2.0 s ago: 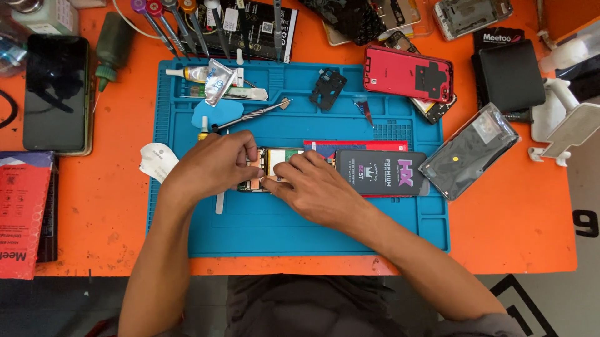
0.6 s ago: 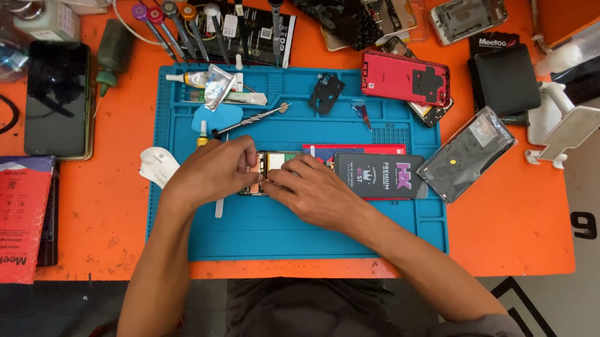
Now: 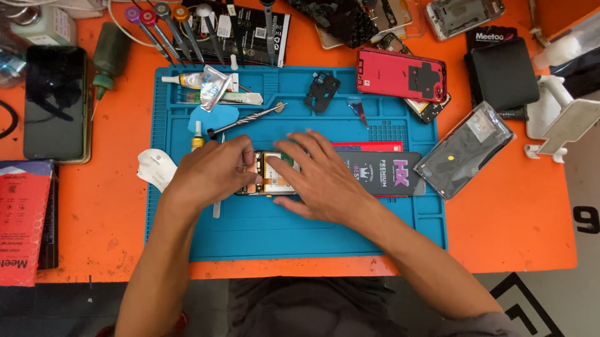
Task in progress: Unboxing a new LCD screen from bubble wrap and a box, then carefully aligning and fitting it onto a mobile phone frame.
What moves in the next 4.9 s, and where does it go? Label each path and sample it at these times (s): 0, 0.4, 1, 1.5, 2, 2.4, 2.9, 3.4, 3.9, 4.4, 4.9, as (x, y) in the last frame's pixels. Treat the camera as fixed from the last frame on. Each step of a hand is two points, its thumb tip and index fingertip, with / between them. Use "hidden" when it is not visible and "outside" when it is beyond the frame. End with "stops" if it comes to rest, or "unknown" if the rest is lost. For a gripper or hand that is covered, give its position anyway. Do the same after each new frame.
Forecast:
opened phone frame with white battery: (282, 173) (281, 174) (279, 173) (259, 154) stops
new LCD screen with HX Premium film: (377, 174) (377, 174) (376, 174) (356, 157) (354, 152) (351, 152) (352, 149) (351, 150) (350, 152) stops
flat red and blue box: (352, 170) (352, 170) (352, 171) (332, 155) (329, 150) (328, 149) (329, 148) (329, 148) (329, 148) (329, 152) (329, 153)
left hand: (254, 178)/(248, 168) (254, 182)/(247, 161) (271, 199)/(270, 152) (248, 177)/(249, 132) (255, 181)/(250, 133) (280, 184)/(271, 128) (289, 186)/(279, 115) (282, 177)/(286, 131) (284, 178)/(286, 135) (296, 170)/(297, 142) (288, 178)/(294, 142)
right hand: (275, 198)/(268, 161) (292, 201)/(284, 151) (341, 206)/(326, 147) (320, 184)/(307, 134) (342, 191)/(332, 125) (344, 183)/(336, 131) (342, 182)/(334, 128) (345, 183)/(335, 134) (345, 184)/(331, 132) stops

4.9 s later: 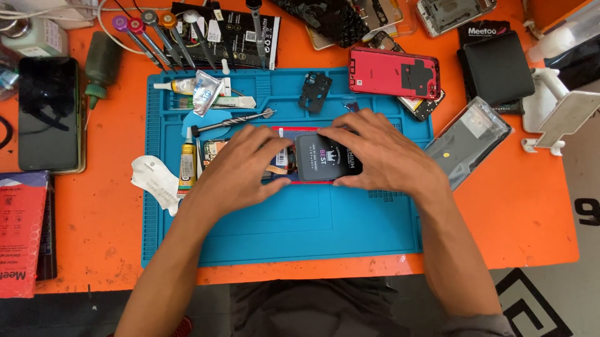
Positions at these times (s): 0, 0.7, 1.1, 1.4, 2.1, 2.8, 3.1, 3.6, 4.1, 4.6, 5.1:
new LCD screen with HX Premium film: (342, 155) (342, 156) (341, 155) (340, 155) (336, 154) (329, 152) (328, 152) (328, 156) (328, 152) (331, 152) (333, 154)
left hand: (285, 182)/(289, 145) (276, 180)/(284, 151) (274, 183)/(284, 147) (272, 177)/(286, 151) (265, 173)/(274, 153) (261, 161)/(276, 143) (259, 160)/(271, 147) (260, 171)/(270, 161) (260, 175)/(271, 162) (259, 186)/(268, 137) (259, 183)/(267, 136)
right hand: (339, 187)/(323, 137) (339, 187)/(323, 139) (337, 187)/(322, 137) (335, 187)/(321, 138) (327, 184)/(318, 133) (319, 176)/(312, 135) (318, 177)/(310, 135) (316, 180)/(307, 137) (319, 189)/(305, 138) (331, 189)/(317, 134) (320, 184)/(316, 137)

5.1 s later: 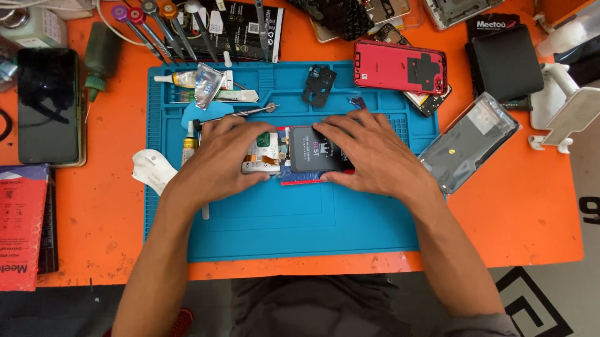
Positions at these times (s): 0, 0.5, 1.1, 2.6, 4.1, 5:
left hand: (261, 177)/(270, 130) (219, 139)/(218, 128) (220, 141)/(226, 143) (224, 140)/(229, 139) (228, 143)/(231, 144) (220, 138)/(233, 137)
right hand: (323, 179)/(320, 131) (269, 181)/(271, 181) (259, 175)/(257, 174) (258, 179)/(259, 176) stops

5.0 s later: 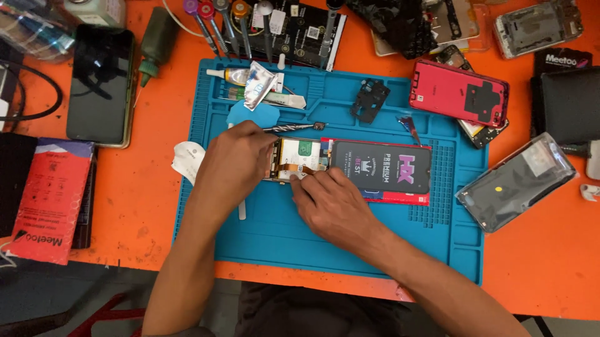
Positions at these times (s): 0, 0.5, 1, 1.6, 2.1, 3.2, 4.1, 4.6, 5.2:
left hand: (263, 141)/(274, 141) (271, 145)/(275, 150) (272, 145)/(270, 151) (268, 149)/(272, 148) (263, 160)/(272, 151) (269, 180)/(272, 149) stops
right hand: (295, 190)/(295, 187) (296, 188)/(296, 188) (295, 188)/(296, 188) (295, 187)/(296, 186) (298, 180)/(296, 183) (291, 180)/(294, 183) stops

